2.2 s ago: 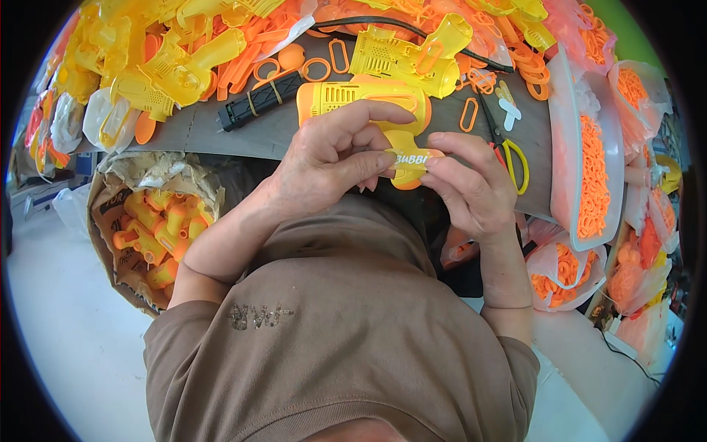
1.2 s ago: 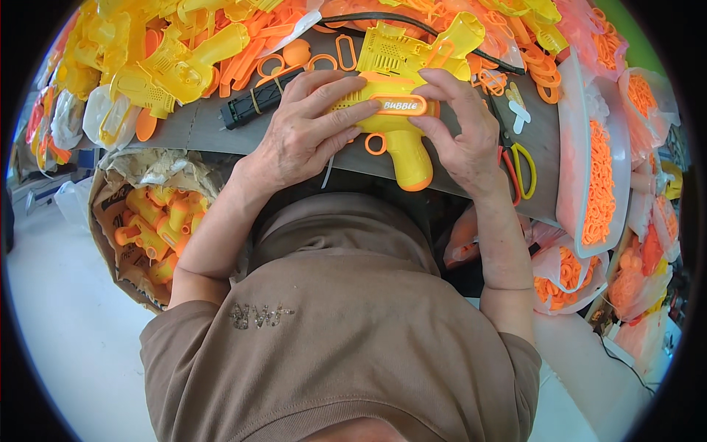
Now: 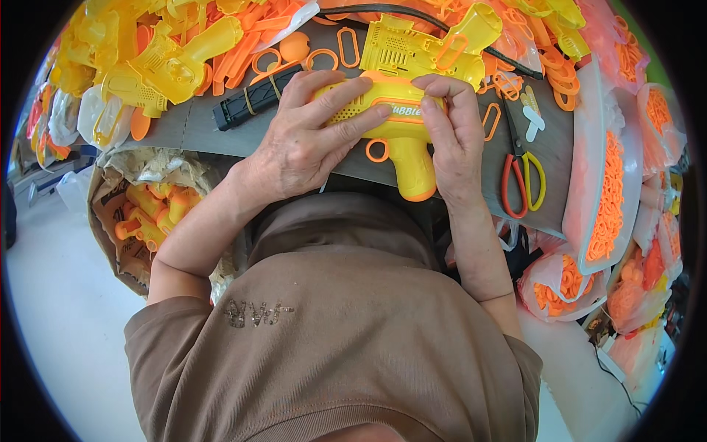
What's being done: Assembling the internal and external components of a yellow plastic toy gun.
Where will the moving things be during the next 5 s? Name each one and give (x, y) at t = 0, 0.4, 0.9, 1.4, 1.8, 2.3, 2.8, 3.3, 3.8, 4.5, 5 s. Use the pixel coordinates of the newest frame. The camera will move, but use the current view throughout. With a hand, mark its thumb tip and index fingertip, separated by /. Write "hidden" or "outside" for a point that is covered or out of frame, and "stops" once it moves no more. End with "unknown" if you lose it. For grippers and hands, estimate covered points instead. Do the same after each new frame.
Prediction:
yellow BUBBLE sticker: (404, 110) (399, 120) (367, 270) (230, 281) hidden hidden hidden hidden hidden hidden hidden
assembled yellow and orange toy gun: (389, 115) (384, 124) (338, 272) (206, 293) (154, 210) hidden hidden hidden hidden hidden hidden
yellow toy gun shell half: (422, 55) (422, 55) (422, 55) (422, 55) (422, 55) (422, 55) (422, 55) (432, 76) (494, 38) (448, 25) (403, 107)
left hand: (352, 135)/(386, 112) (362, 144)/(368, 82) (358, 286)/(376, 208) (231, 288)/(209, 218) (141, 197)/(148, 194) (143, 158)/(140, 157) (149, 166)/(146, 162) (269, 162)/(267, 139) (405, 148)/(423, 122) (408, 75)/(388, 15) (389, 101)/(393, 75)
right hand: (425, 106)/(426, 92) (419, 118)/(437, 83) (372, 274)/(379, 213) (269, 304)/(240, 233) (333, 203)/(328, 164) (300, 176)/(287, 144) (427, 86)/(427, 63) (481, 18)/(477, 3) (593, 39)/(592, 27) (538, 129)/(552, 128) (428, 157)/(443, 139)

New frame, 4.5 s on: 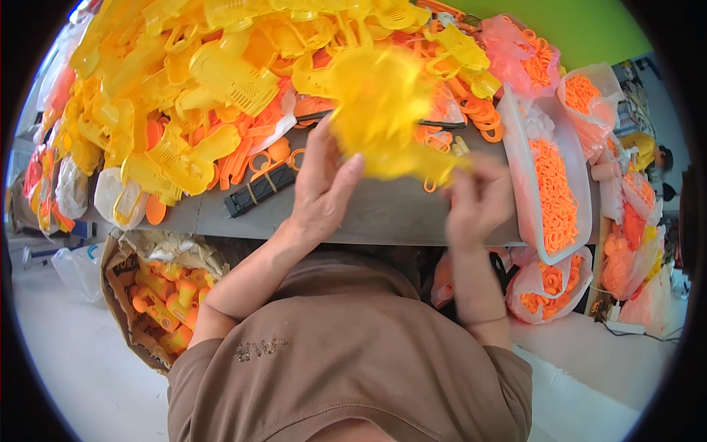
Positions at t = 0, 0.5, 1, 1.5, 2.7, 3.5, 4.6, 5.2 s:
yellow toy gun shell half: (381, 119) (364, 182) (370, 173) (366, 177) stops
white motor mechanism with wired orange battery box: hidden hidden hidden (436, 20) outside outside (409, 107) (378, 138)
left hand: (361, 163)/(342, 122) (353, 180)/(353, 159) (346, 169)/(347, 150) (343, 172)/(345, 161) outside outside (405, 111)/(404, 107) (376, 158)/(374, 157)
right hand: (457, 170)/(467, 165) (389, 215)/(396, 199) (488, 77)/(487, 75) (437, 29)/(448, 26) outside outside (427, 139)/(418, 129) (382, 173)/(387, 174)

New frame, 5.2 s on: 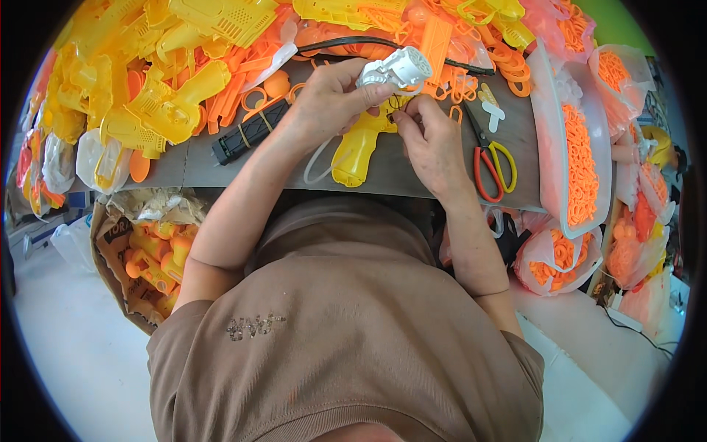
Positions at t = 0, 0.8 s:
white motor mechanism with wired orange battery box: (395, 72) (405, 88)
left hand: (394, 94)/(390, 93) (401, 106)/(395, 98)

